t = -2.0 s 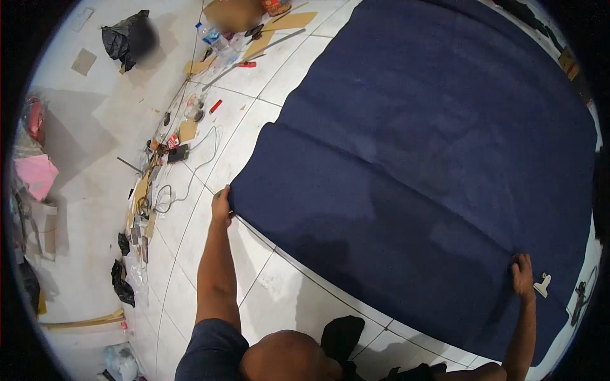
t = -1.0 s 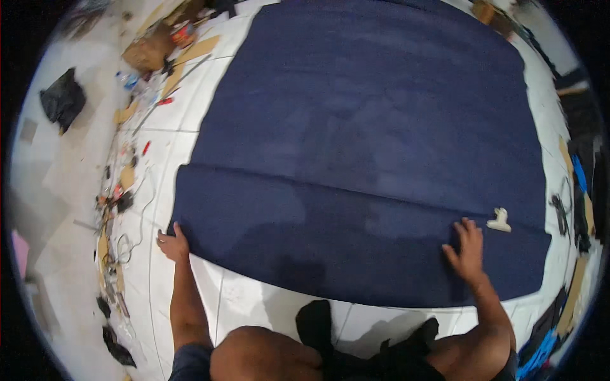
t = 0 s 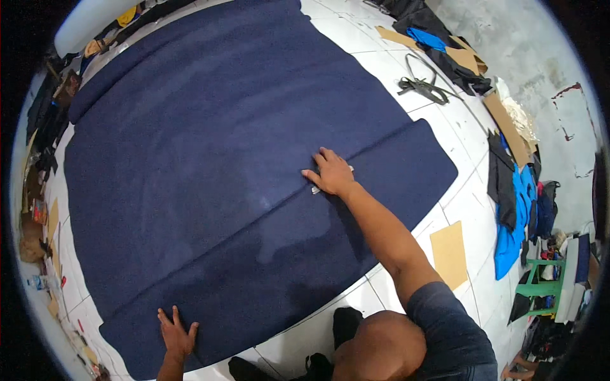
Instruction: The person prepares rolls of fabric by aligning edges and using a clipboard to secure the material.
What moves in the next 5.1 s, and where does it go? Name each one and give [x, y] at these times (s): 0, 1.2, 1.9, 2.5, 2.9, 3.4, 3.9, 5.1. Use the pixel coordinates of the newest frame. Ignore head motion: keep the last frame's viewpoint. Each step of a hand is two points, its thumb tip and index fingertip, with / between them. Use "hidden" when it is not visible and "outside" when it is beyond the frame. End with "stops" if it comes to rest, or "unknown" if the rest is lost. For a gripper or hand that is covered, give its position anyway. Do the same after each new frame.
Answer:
navy blue fabric sheet: [243, 181] [222, 205] [241, 212] [216, 227] [175, 229] [199, 171] [180, 175] [159, 245]
large metal binder clip: [317, 189] [393, 280] [381, 249] [412, 272] [362, 167] [295, 161] stops
left hand: [194, 322]/[169, 305] [161, 351]/[151, 351] [169, 362]/[174, 359] [162, 379]/[163, 372] [107, 323]/[112, 327] [174, 307]/[157, 300] [144, 317]/[150, 311] [129, 360]/[136, 362]
right hand: [312, 165]/[321, 152] [404, 266]/[401, 271] [396, 246]/[388, 254] [430, 237]/[421, 236] [395, 163]/[398, 168] [314, 222]/[324, 204] [367, 195]/[362, 196] [287, 192]/[289, 174]

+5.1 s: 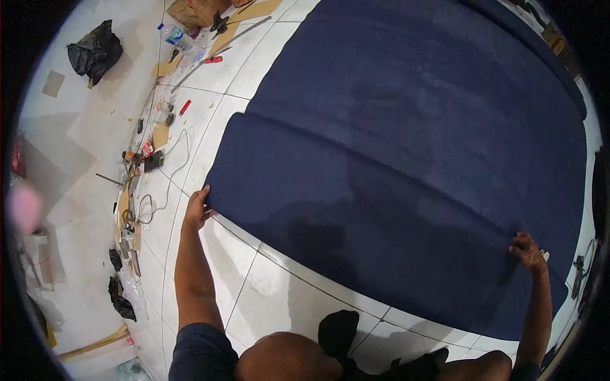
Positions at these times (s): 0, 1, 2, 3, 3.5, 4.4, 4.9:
navy blue fabric sheet: [415, 162] [481, 186] [488, 183] [486, 195] [484, 224] [494, 235] [509, 164]
large metal binder clip: [544, 254] [544, 254] [542, 278] [477, 364] [491, 350] [499, 378] [553, 247]
left hand: [206, 184]/[209, 189] [353, 269]/[349, 237] [337, 256]/[331, 224] [329, 248]/[321, 220] [258, 221]/[262, 226] [211, 219]/[219, 210] [358, 197]/[342, 168]
right hand: [510, 249]/[515, 236] [441, 315]/[460, 294] [529, 277]/[539, 273] [476, 354]/[466, 356] [477, 350]/[470, 349] [515, 365]/[513, 356] [511, 285]/[521, 280]

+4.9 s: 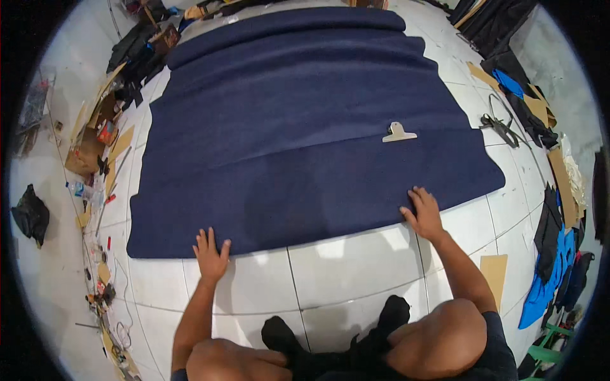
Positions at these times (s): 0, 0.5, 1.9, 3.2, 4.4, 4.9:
navy blue fabric sheet: [300, 133] [312, 131] [239, 182] [343, 152] [390, 147] [380, 146]
left hand: [223, 239]/[205, 227] [175, 243]/[180, 246] [138, 275]/[147, 278] [168, 282]/[172, 290] [261, 217]/[247, 198] [267, 218]/[254, 197]
right hand: [404, 202]/[412, 190] [431, 201]/[430, 210] [385, 169]/[389, 165] [436, 251]/[432, 258] [478, 172]/[490, 168] [470, 167]/[484, 169]

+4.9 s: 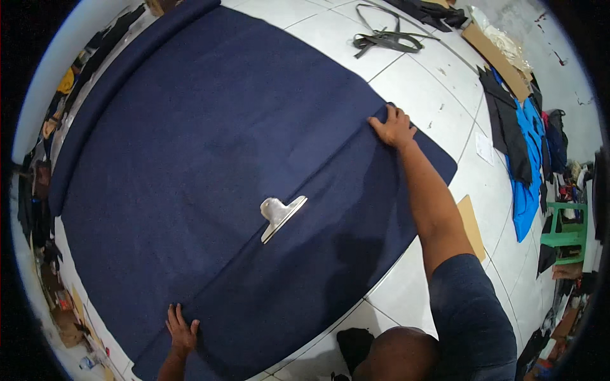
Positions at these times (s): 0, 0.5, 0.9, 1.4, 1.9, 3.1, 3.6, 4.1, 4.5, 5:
navy blue fabric sheet: [234, 186] [221, 197] [208, 214] [225, 229] [212, 240] [188, 290] [149, 243] [161, 218] [155, 222] [197, 238]
large metal binder clip: [280, 216] [273, 228] [234, 239] [394, 281] [375, 260] [437, 260] [305, 198] stops
left hand: [197, 317]/[177, 303] [198, 316]/[177, 300] [198, 315]/[175, 299] outside outside/[205, 375] outside [165, 335]/[152, 334] [155, 346]/[159, 346] [167, 350]/[170, 343] [202, 376]/[208, 369]
right hand: [370, 116]/[392, 104] [254, 203]/[260, 192] [244, 210]/[271, 194] [410, 279]/[406, 279] [390, 264]/[383, 273] [443, 225]/[432, 216] [296, 212]/[306, 184] [323, 198]/[336, 200] [342, 179]/[342, 178] [416, 208]/[424, 204]

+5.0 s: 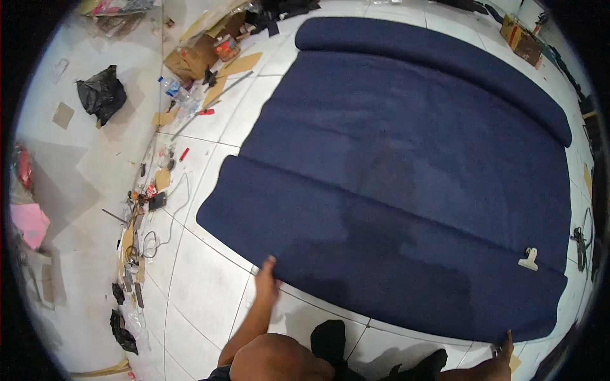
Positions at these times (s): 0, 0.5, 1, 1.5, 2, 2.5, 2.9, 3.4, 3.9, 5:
navy blue fabric sheet: [400, 181] [403, 190] [396, 193] [436, 192] [479, 215] [508, 240] [509, 232] [492, 225] [497, 214] [445, 229]
large metal binder clip: [529, 259] [529, 259] [529, 259] [529, 259] [529, 259] [529, 259] [529, 259] [525, 281] [515, 275] [469, 365]
left hand: [289, 241]/[292, 242] [206, 205]/[210, 210] [207, 213]/[212, 222] [220, 217]/[226, 222] [266, 245]/[268, 250] [357, 224]/[356, 202] [429, 241]/[425, 225] [432, 246]/[433, 223] [433, 246]/[436, 223] [271, 255]/[269, 267]
right hand: [501, 345]/[498, 350] [508, 261]/[512, 251] [507, 262]/[508, 260] [516, 335]/[522, 342] [497, 341]/[491, 342] [519, 347]/[513, 358] [531, 345]/[526, 354] [508, 256]/[516, 249] [523, 247]/[522, 254] [466, 373]/[457, 373]

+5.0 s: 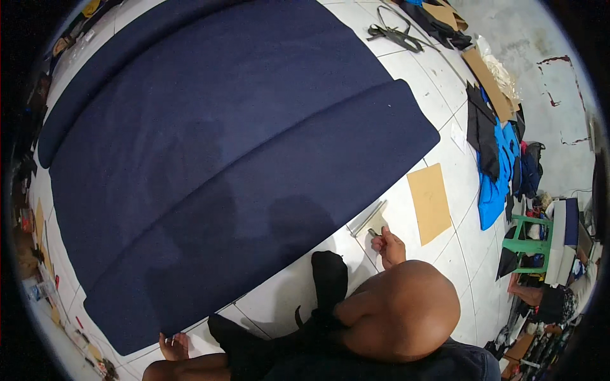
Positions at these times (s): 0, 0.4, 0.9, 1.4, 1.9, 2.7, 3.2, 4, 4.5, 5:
navy blue fabric sheet: [229, 162] [210, 154] [195, 163] [153, 159] [168, 125] [180, 118] [164, 175] [178, 190] [184, 189] [191, 165]
large metal binder clip: [372, 220] [355, 201] [375, 229] [397, 117] [289, 101] stops
left hand: [161, 328]/[173, 333] [162, 326]/[168, 324] [191, 346]/[203, 341] [94, 319]/[99, 318] [140, 242]/[124, 234] [113, 276]/[117, 270] [153, 314]/[157, 307] [114, 340]/[120, 333] [123, 344]/[131, 342] [140, 333]/[145, 324]
right hand: [383, 224]/[377, 232] [376, 200]/[370, 208] [367, 226]/[372, 230] [411, 97]/[402, 101] [284, 130]/[295, 114] [331, 121]/[334, 128] [377, 156]/[376, 161] [270, 121]/[274, 110] [276, 132]/[277, 120] [375, 171]/[379, 181]

